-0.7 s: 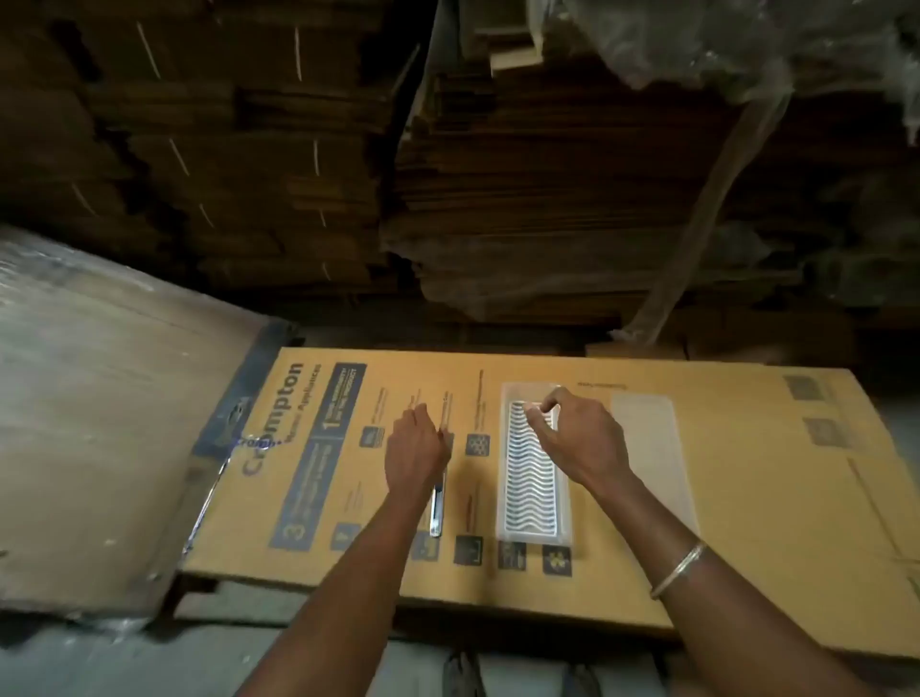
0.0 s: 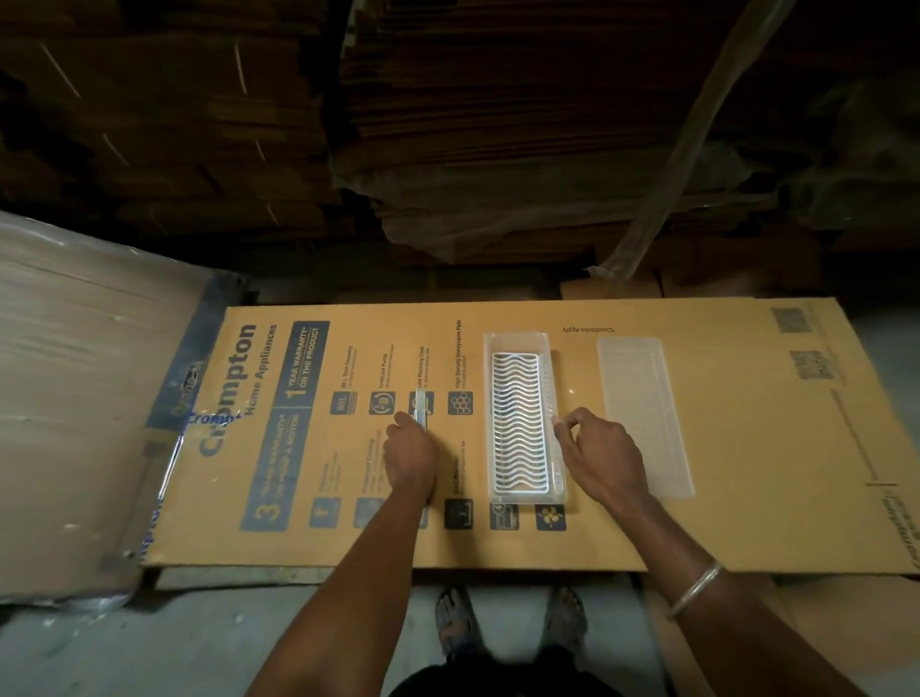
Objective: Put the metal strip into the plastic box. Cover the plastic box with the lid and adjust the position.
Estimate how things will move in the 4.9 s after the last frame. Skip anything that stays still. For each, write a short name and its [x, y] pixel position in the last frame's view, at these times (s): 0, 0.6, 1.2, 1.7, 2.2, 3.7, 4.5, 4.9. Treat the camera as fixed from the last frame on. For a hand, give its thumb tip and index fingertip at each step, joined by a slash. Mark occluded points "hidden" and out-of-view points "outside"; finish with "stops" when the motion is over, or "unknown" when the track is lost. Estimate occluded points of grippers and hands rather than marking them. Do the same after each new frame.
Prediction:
metal strip (utility knife): [421, 440] [428, 428] [477, 379] [487, 374] [495, 363] [526, 408] stops
left hand: [414, 437]/[407, 428] [435, 420]/[426, 414] [471, 363]/[486, 368] [486, 364]/[491, 336] [508, 383]/[491, 318] [517, 424]/[521, 410] [511, 415]/[509, 406] [516, 407]/[513, 403]
right hand: [557, 416]/[564, 428] [557, 405]/[564, 418] [556, 385]/[562, 398] [560, 375]/[567, 388] [559, 369]/[566, 382] [638, 415]/[649, 426] [606, 440]/[654, 413] [605, 437]/[666, 411]

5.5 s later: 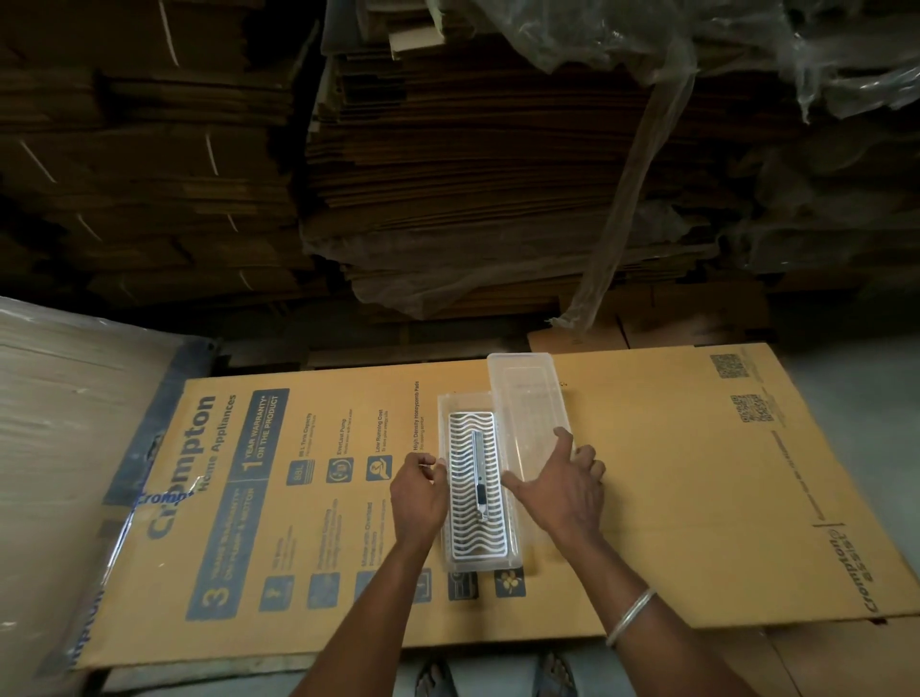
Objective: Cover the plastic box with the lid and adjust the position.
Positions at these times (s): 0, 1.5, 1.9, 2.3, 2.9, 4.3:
translucent plastic lid: [533, 431] [480, 483] stops
left hand: [438, 460]/[434, 464] [470, 582]/[448, 514] [472, 560]/[452, 508] [452, 408]/[444, 410] [449, 396]/[443, 407] [444, 406]/[434, 408]
right hand: [501, 472]/[560, 433] [512, 505]/[532, 471] [513, 505]/[517, 505] [514, 507]/[519, 507] [511, 506]/[518, 505] [519, 468]/[523, 464]

